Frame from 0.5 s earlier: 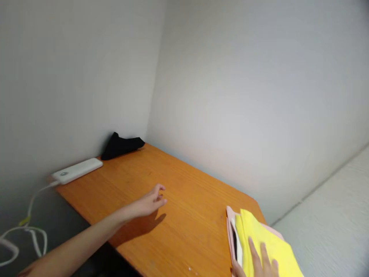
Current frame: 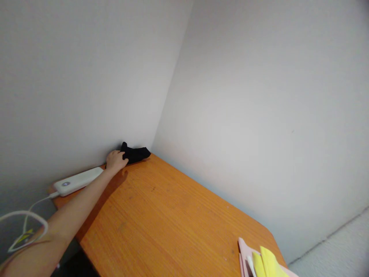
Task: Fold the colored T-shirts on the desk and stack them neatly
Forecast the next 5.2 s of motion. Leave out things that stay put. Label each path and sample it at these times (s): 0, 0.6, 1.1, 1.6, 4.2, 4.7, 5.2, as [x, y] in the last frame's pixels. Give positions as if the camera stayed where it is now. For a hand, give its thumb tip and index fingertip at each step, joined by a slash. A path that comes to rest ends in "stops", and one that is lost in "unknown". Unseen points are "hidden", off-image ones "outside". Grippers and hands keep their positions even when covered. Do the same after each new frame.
black T-shirt with small white logo: [133, 154] [152, 270] outside outside outside stops
left hand: [130, 159]/[128, 155] [145, 220]/[145, 224] [148, 267]/[144, 268] [165, 231]/[157, 239] unknown

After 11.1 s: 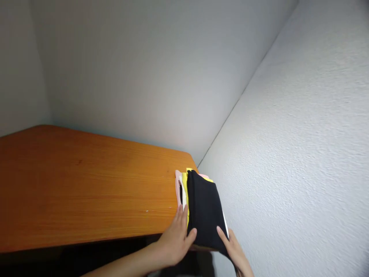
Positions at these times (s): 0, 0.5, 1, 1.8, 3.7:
yellow T-shirt: [185, 183] [129, 155] [55, 117] outside outside
black T-shirt with small white logo: [205, 212] [127, 161] [21, 94] outside outside
pink T-shirt: [178, 189] [133, 159] [89, 129] [34, 123] [114, 238]
black T-shirt with heart print: [180, 192] [135, 168] [64, 131] [18, 131] [18, 131]
white T-shirt: [183, 192] [126, 166] [42, 127] outside outside
left hand: [198, 230]/[188, 208] [39, 196]/[50, 184] [3, 207]/outside [6, 209]/outside [36, 225]/[102, 212]

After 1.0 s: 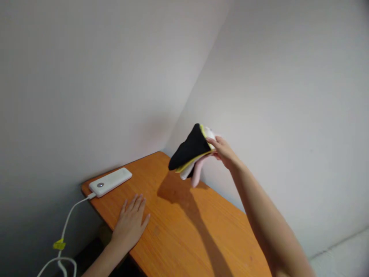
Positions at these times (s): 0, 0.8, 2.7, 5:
yellow T-shirt: [190, 162] [148, 160] stops
black T-shirt with small white logo: [189, 148] [142, 157] stops
pink T-shirt: [198, 172] [166, 153] outside [209, 243]
black T-shirt with heart print: [191, 172] [166, 159] stops
white T-shirt: [187, 170] [156, 157] stops
left hand: [148, 214]/[146, 200] [147, 215]/[144, 200] outside unknown
right hand: [208, 138]/[207, 137] [177, 161]/[177, 163] outside [291, 274]/[289, 256]

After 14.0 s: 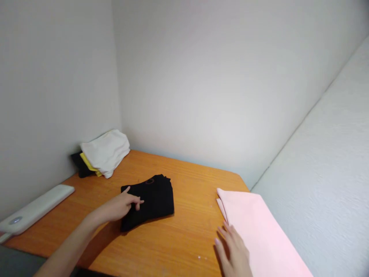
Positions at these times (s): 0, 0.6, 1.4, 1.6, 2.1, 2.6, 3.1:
black T-shirt with heart print: [149, 200] [157, 218] [168, 247] [170, 240] [162, 222] [161, 223] [150, 227]
left hand: [134, 206]/[142, 211] [162, 239]/[163, 233] unknown
right hand: [217, 244]/[218, 232] [168, 246]/[175, 237] [252, 193]/[255, 179] [225, 192]/[227, 181] [211, 213]/[209, 207] [209, 192]/[211, 196] [172, 164]/[175, 161]

